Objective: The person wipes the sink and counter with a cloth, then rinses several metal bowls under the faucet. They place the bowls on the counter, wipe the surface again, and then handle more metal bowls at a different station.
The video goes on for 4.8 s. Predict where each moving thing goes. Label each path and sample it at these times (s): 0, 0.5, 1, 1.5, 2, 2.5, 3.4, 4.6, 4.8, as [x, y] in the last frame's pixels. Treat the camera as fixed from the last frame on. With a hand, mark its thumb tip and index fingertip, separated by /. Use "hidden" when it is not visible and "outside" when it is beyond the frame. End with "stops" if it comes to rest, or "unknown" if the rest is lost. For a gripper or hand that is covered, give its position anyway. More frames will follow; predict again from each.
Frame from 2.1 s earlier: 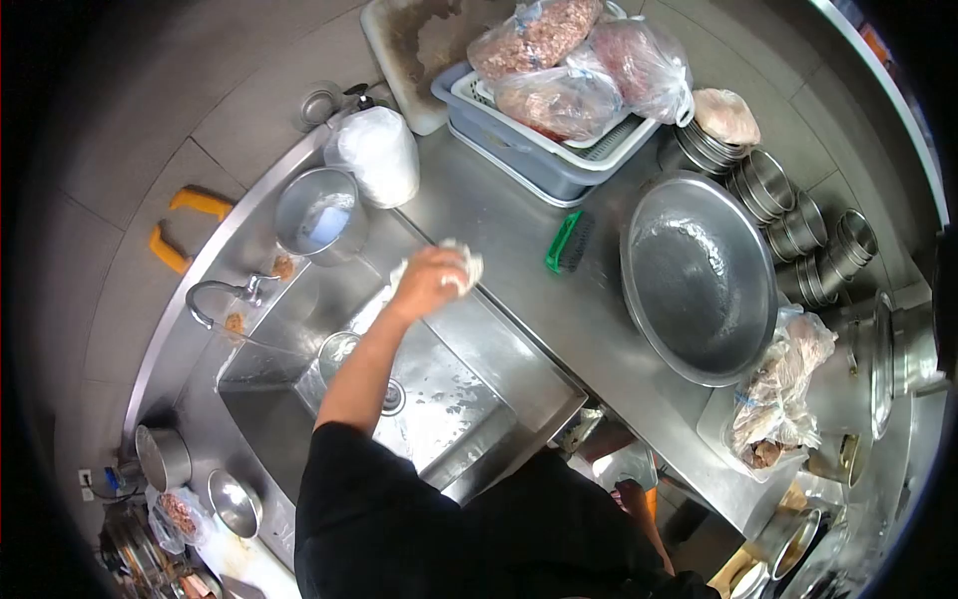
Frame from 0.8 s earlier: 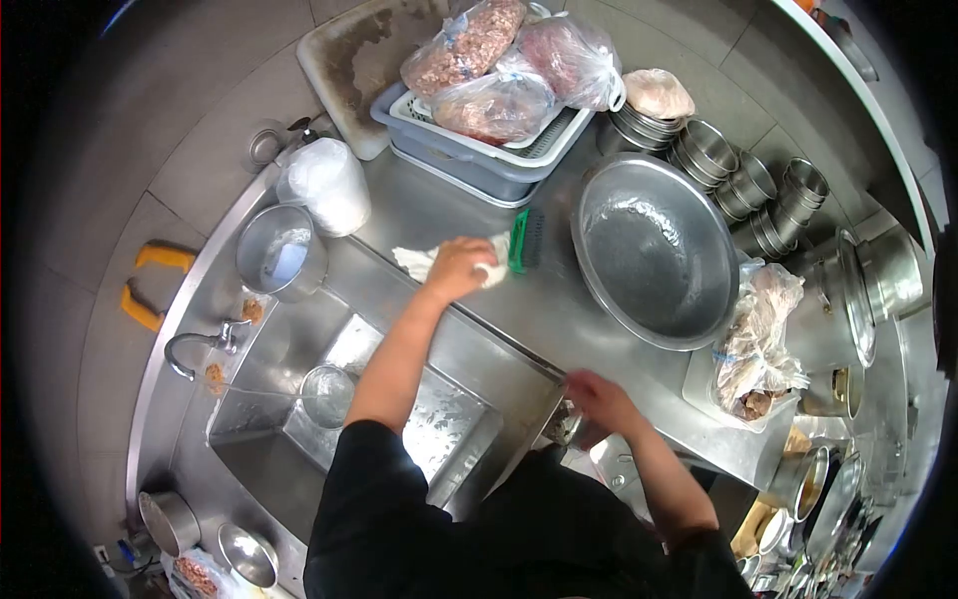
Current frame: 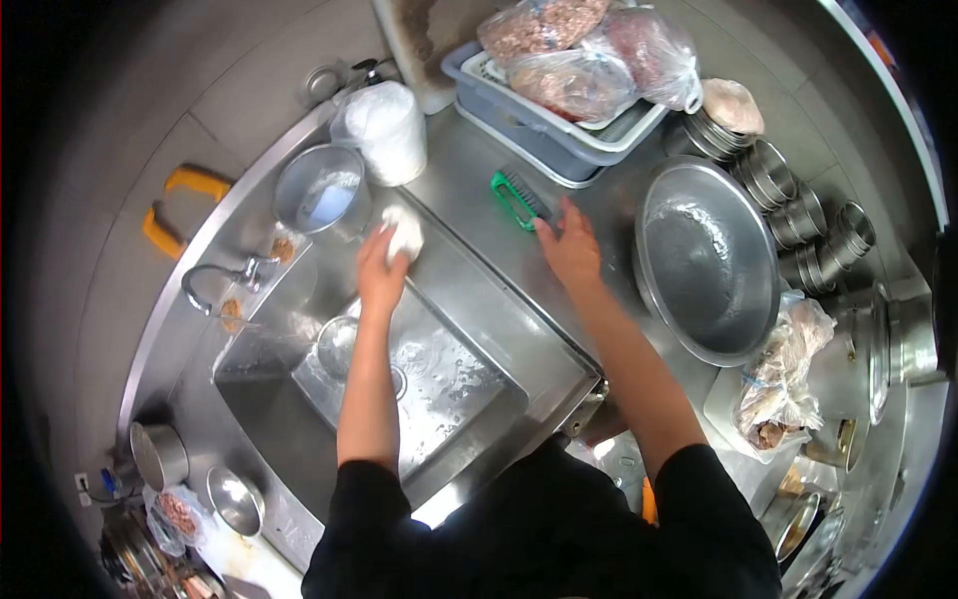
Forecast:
white cloth: [401, 234] [532, 369] [350, 376] [346, 343] [367, 344] [366, 348] [403, 442] [434, 448] [433, 447]
left hand: [403, 250]/[395, 227] [523, 412]/[538, 399] [354, 416]/[338, 413] [349, 351]/[332, 335] [363, 344]/[361, 348] [366, 358]/[361, 351] [391, 434]/[381, 434] [448, 466]/[441, 462] [448, 466]/[442, 462]
right hand: [540, 222]/[564, 200] [582, 384]/[580, 365] [589, 446]/[586, 436] [586, 489]/[584, 491] [553, 486]/[556, 486] [561, 486]/[564, 488] [573, 463]/[574, 463] [591, 486]/[591, 484] [588, 485]/[589, 484]

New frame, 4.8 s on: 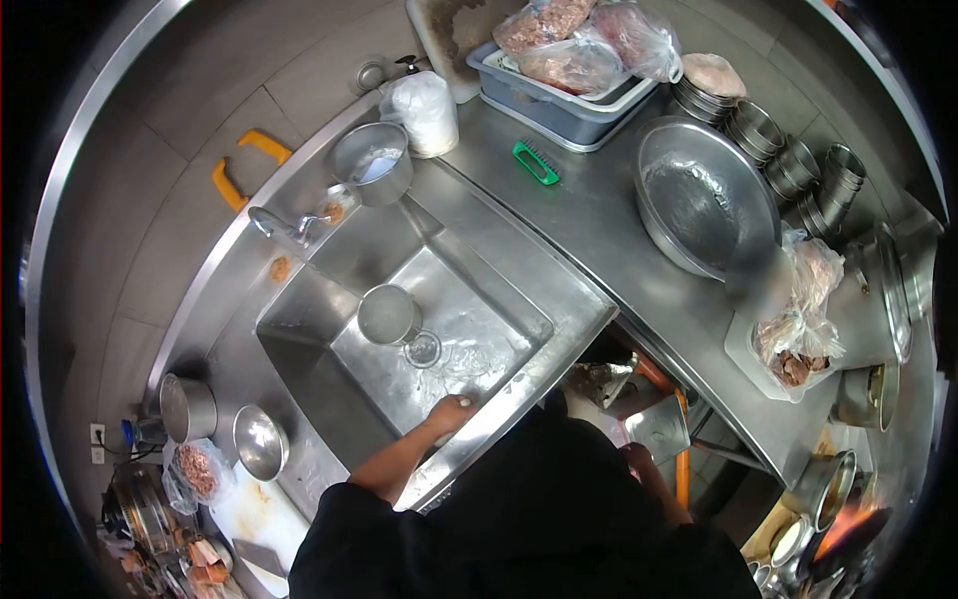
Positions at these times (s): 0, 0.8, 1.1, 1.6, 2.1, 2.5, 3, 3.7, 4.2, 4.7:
white cloth: [464, 401] [591, 193] [587, 201] [401, 342] [219, 374] stops
small steel mixing bowl: [260, 442] [260, 442] [260, 442] [260, 442] [260, 442] [246, 437] [319, 328] [382, 314] [395, 250] [424, 246]
left hand: [478, 405]/[471, 405] [620, 210]/[616, 185] [603, 210]/[602, 188] [393, 380]/[380, 360] [240, 450]/[226, 448] [222, 447]/[218, 449] [293, 329]/[291, 326] [358, 324]/[358, 327] [371, 260]/[374, 266] [405, 242]/[404, 251]
right hand: [618, 448]/[619, 448] [642, 460]/[637, 465] [646, 462]/[644, 466] [603, 399]/[601, 400] [574, 408]/[576, 405] [577, 401]/[579, 401] [578, 418]/[582, 418] [598, 405]/[599, 408] [599, 393]/[600, 395] [605, 418]/[606, 418]

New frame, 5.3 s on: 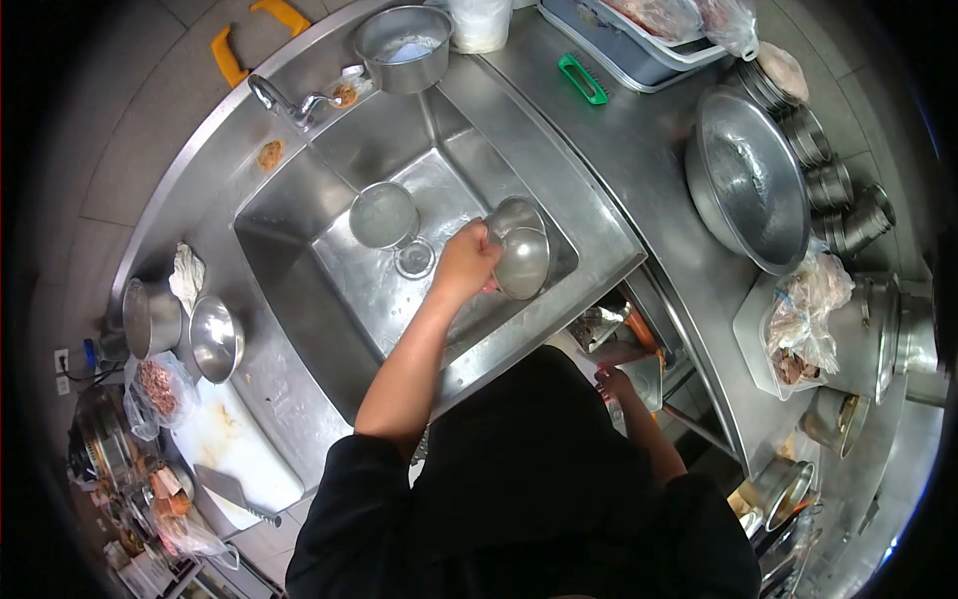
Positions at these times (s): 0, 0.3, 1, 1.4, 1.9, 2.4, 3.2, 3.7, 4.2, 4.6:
small steel mixing bowl: [516, 247] [516, 273] [346, 267] [372, 207] [373, 214] [445, 216] [483, 276] [365, 369] [329, 280] [377, 216]
left hand: [494, 244]/[485, 253] [484, 282]/[479, 277] [319, 277]/[321, 260] [349, 203]/[350, 199] [344, 225]/[349, 225] [409, 222]/[407, 226] [441, 271]/[437, 268] [340, 378]/[343, 364] [298, 292]/[292, 290] [345, 221]/[346, 224]
right hand: [594, 371]/[594, 368] [592, 372]/[592, 368] [586, 360]/[587, 360] [581, 339]/[583, 349] [586, 339]/[586, 344] [590, 349]/[591, 351] [591, 362]/[592, 360] [586, 352]/[588, 352] [575, 336]/[577, 336] [600, 345]/[603, 349]

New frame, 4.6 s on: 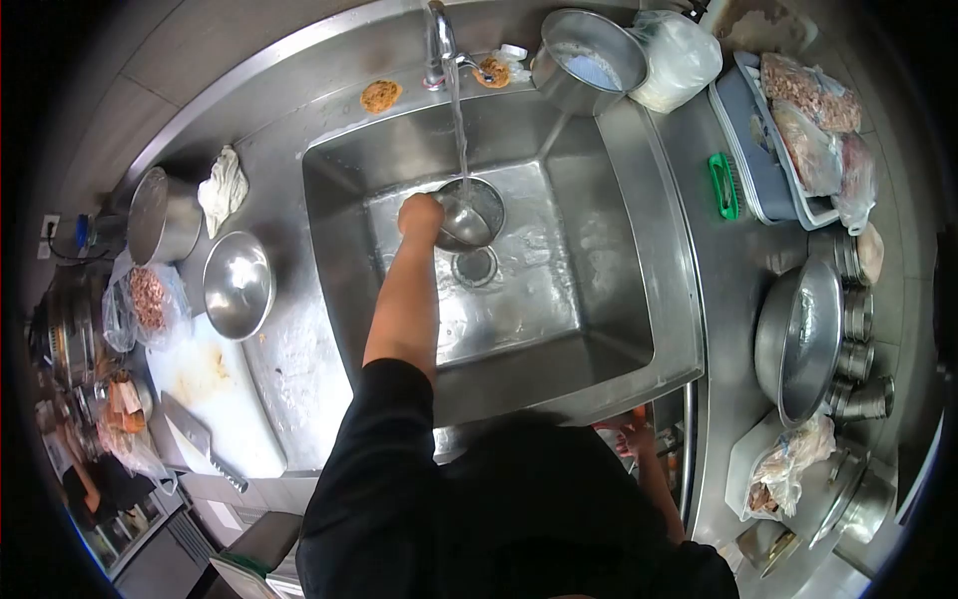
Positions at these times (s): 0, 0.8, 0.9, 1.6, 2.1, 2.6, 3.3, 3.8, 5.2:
small steel mixing bowl: [464, 214] [468, 188] [467, 172] [422, 209] [457, 187] [467, 213] [464, 211] [391, 174] [447, 229]
left hand: [430, 206]/[428, 208] [438, 200]/[448, 208] [437, 187]/[449, 195] [388, 206]/[397, 217] [423, 178]/[424, 186] [452, 232]/[458, 241] [444, 221]/[444, 235] [366, 198]/[385, 200] [424, 242]/[420, 251]
right hand: [619, 422]/[619, 425] [613, 403]/[612, 399] [614, 401]/[613, 398] [608, 414]/[608, 413] [607, 415]/[606, 417] [617, 409]/[616, 411] stops

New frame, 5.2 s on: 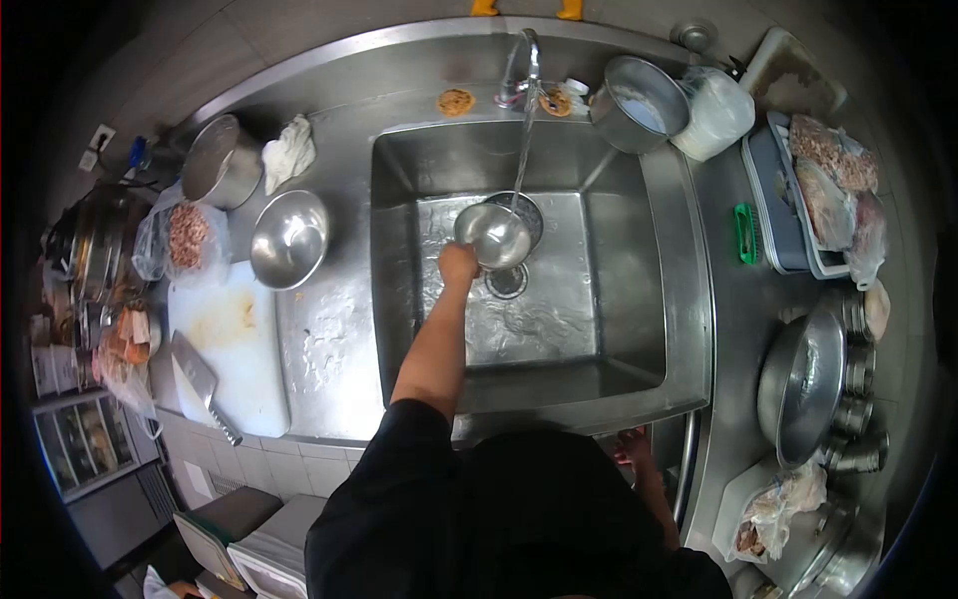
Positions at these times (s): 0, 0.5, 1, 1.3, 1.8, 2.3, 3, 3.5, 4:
small steel mixing bowl: [493, 235] [520, 216] [515, 226] [492, 230] [424, 266] [408, 370] [497, 218] [517, 221] [554, 212]
left hand: [469, 243]/[463, 251] [514, 194]/[511, 195] [484, 231]/[485, 231] [474, 253]/[474, 250] [416, 311]/[427, 306] [397, 419]/[419, 415] [484, 205]/[477, 207] [494, 205]/[487, 207] [528, 208]/[526, 211]

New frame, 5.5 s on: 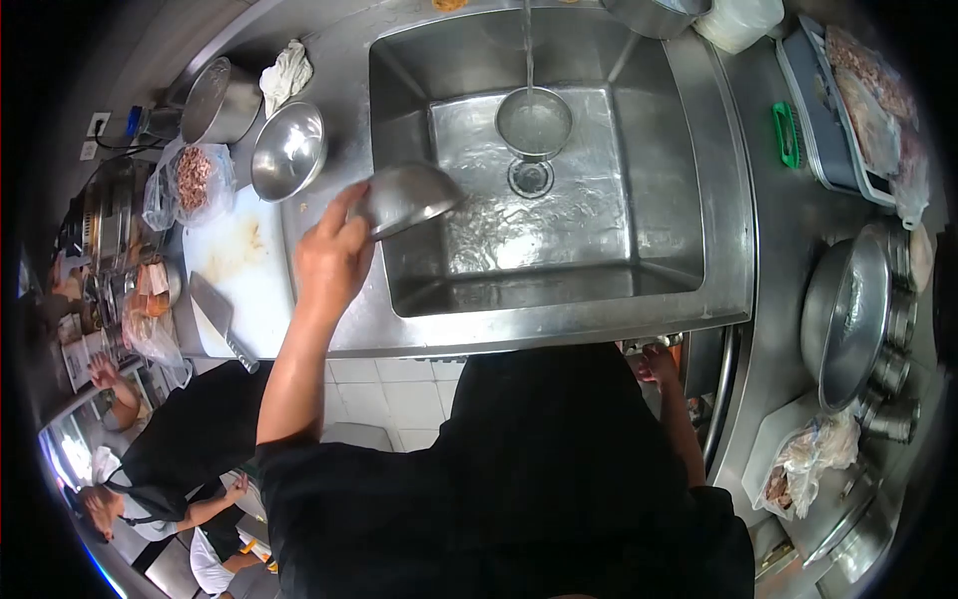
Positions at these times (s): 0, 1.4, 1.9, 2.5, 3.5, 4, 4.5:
small steel mixing bowl: [406, 199] [573, 72] [439, 64] [481, 227] [482, 211] stops
straight-sided steel pot: [220, 103] [220, 103] [220, 103] [220, 103] [217, 97] [423, 53] [470, 112]
left hand: [364, 230]/[357, 232] [540, 71]/[549, 77] [430, 92]/[440, 92] [455, 216]/[452, 222] [207, 102]/[192, 120] [395, 108]/[366, 91] [475, 133]/[457, 124]
right hand: [643, 344]/[642, 345] [663, 348]/[664, 343] [657, 354]/[655, 357] [647, 342]/[646, 342] [649, 344]/[645, 345] [645, 339]/[644, 337] [653, 373]/[652, 374]

